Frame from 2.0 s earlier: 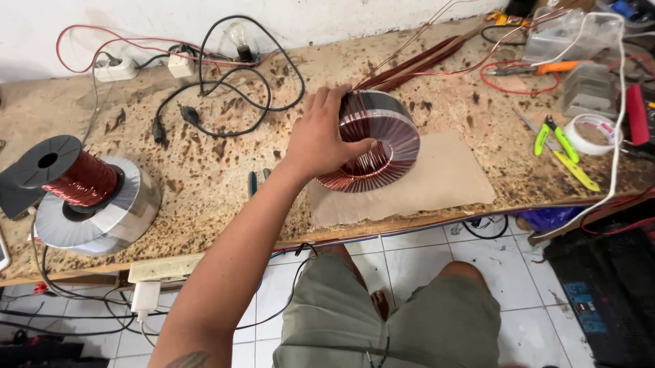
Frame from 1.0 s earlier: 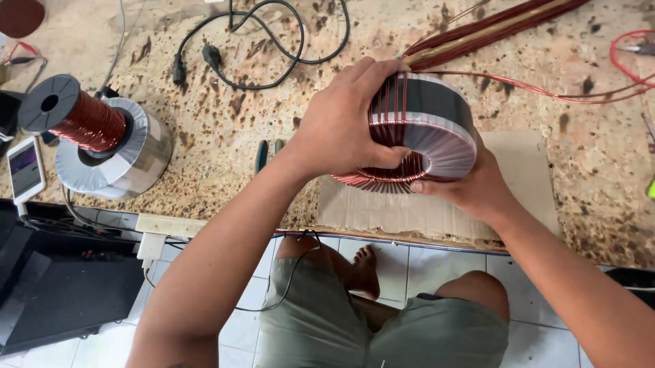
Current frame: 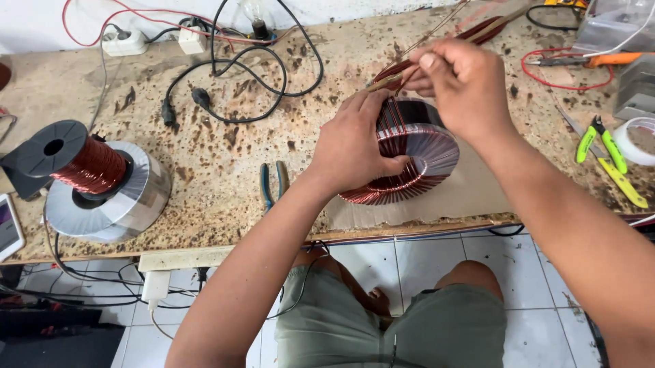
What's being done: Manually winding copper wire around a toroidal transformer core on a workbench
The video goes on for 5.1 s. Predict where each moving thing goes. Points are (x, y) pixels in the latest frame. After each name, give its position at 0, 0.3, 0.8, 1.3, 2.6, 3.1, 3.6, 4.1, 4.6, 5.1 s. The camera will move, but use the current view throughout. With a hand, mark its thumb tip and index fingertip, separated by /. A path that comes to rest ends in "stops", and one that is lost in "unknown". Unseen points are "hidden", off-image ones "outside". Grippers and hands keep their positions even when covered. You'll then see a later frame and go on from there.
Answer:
loose strand of copper wire: (420, 63) (433, 53) (465, 44) (508, 7) (532, 57) (482, 68) (514, 51) (514, 51) (465, 59) (459, 37)
left hand: (411, 163)/(387, 91) (409, 153)/(389, 92) (407, 149)/(395, 88) (408, 148)/(395, 88) (405, 145)/(388, 87) (412, 152)/(395, 87) (410, 152)/(400, 90) (401, 141)/(391, 81) stops
right hand: (421, 61)/(409, 66) (427, 52)/(414, 51) (480, 43)/(464, 35) outside outside (528, 66)/(537, 59) (400, 190)/(448, 138) (471, 129)/(479, 105) (470, 51)/(462, 49) (463, 50)/(465, 38)

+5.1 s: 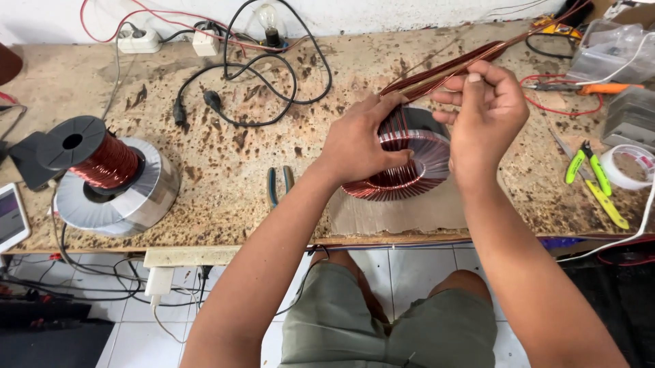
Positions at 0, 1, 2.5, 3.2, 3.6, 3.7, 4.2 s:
loose strand of copper wire: (466, 66) (548, 23) (483, 67) (474, 83) (483, 75) (485, 73) (459, 113)
right hand: (468, 77)/(470, 66) (579, 12)/outside (505, 61)/(514, 60) (504, 48)/(549, 29) unknown

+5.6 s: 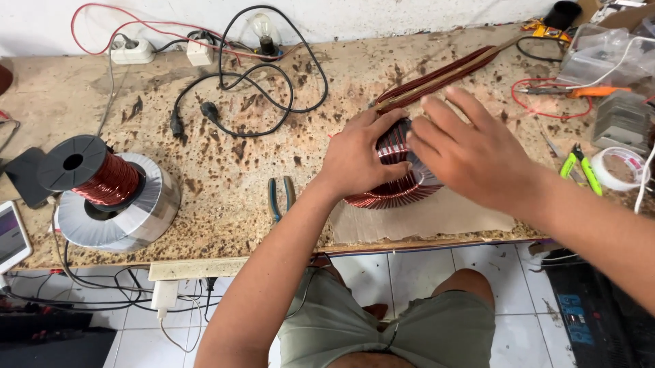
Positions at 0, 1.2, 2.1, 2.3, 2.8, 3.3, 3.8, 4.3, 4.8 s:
toroidal transformer core with copper windings: (394, 169) (402, 164) (411, 158) (415, 162) (416, 160) (411, 162) stops
loose strand of copper wire: hidden (414, 84) (465, 161) (462, 186) (433, 231) (426, 188) (442, 279) (412, 262) (390, 265)
left hand: (408, 168)/(403, 113) (408, 166)/(395, 108) (411, 139)/(401, 114) (418, 131)/(406, 118) (413, 130)/(407, 122) (413, 171)/(396, 116) (408, 181)/(396, 123) stops
right hand: (426, 141)/(426, 145) (407, 79)/(396, 84) (434, 185)/(409, 191) (441, 198)/(419, 205) (417, 223)/(402, 231) (398, 211)/(384, 215) (409, 243)/(393, 247) (427, 292)/(434, 267) (484, 225)/(478, 212)

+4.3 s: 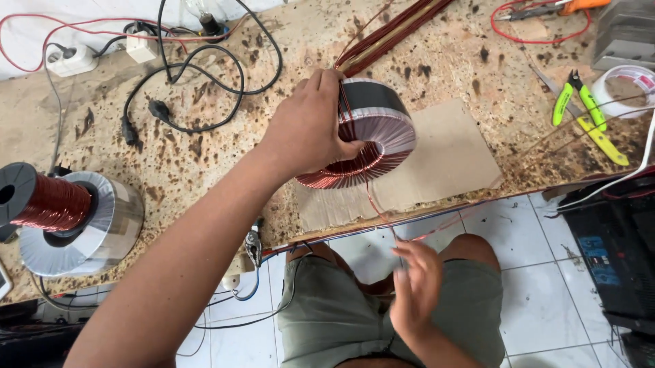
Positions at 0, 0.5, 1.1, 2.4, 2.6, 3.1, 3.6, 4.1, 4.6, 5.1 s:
toroidal transformer core with copper windings: (363, 135) (364, 134) (362, 134) (350, 138) (348, 137) (345, 132) (356, 131) (355, 137) (357, 133) (360, 136)
wooden shuttle wound with copper wire: (397, 33) (397, 33) (404, 26) (631, 158) outside (445, 275) (334, 233) (335, 132) (398, 32) (396, 27)
loose strand of copper wire: (397, 237) (377, 242) (377, 242) (377, 242) (377, 242) (377, 242) (377, 242) (377, 242) (377, 242) (398, 68)
left hand: (366, 149)/(339, 82) (368, 151)/(341, 81) (360, 154)/(337, 88) (359, 138)/(338, 73) (356, 133)/(334, 70) (352, 120)/(325, 66) (367, 142)/(342, 72) (354, 152)/(340, 80) stops
right hand: (400, 275)/(407, 245) (457, 189)/(453, 174) (395, 60)/(375, 34) outside outside (474, 345)/(453, 309) (384, 182)/(408, 197) (334, 70)/(343, 86) (418, 25)/(406, 52) (374, 80)/(369, 82)

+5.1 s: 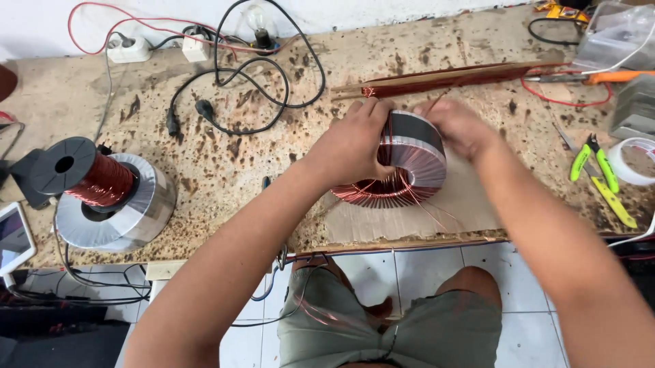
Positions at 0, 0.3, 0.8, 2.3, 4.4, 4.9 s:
loose strand of copper wire: (435, 104) (473, 28) (399, 249) (422, 44) hidden (355, 19)
left hand: (391, 172)/(391, 108) (396, 174)/(393, 106) (395, 175)/(394, 105) (396, 175)/(391, 104) (395, 150)/(391, 102) (395, 154)/(389, 106)
right hand: (414, 112)/(409, 112) outside (385, 306)/(376, 267) outside/(414, 22) unknown

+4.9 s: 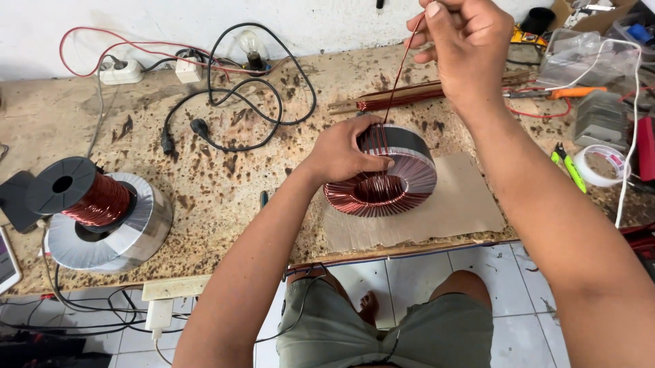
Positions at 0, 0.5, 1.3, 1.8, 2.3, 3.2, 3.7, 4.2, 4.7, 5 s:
toroidal transformer core with copper windings: (385, 171) (383, 171) (383, 171) (382, 172) (381, 171) (384, 174) (381, 169) (389, 176) (404, 197) (407, 197)
loose strand of copper wire: (407, 49) (403, 63) (420, 58) (431, 52) (452, 86) (426, 109) (412, 115) (415, 124) (440, 135) (453, 154)
left hand: (390, 164)/(382, 121) (390, 164)/(381, 119) (389, 163)/(380, 117) (391, 163)/(383, 117) (392, 163)/(384, 116) (392, 163)/(384, 117) (393, 161)/(380, 116) (397, 191)/(374, 110) (403, 229)/(388, 139) (408, 230)/(390, 149)
right hand: (431, 6)/(421, 9) (416, 12)/(419, 21) (465, 23)/(462, 35) (452, 16)/outside (491, 63)/(508, 57) (486, 116)/(441, 64) (404, 124)/(393, 117) (405, 129)/(399, 131) (431, 121)/(420, 113) (439, 155)/(431, 160)

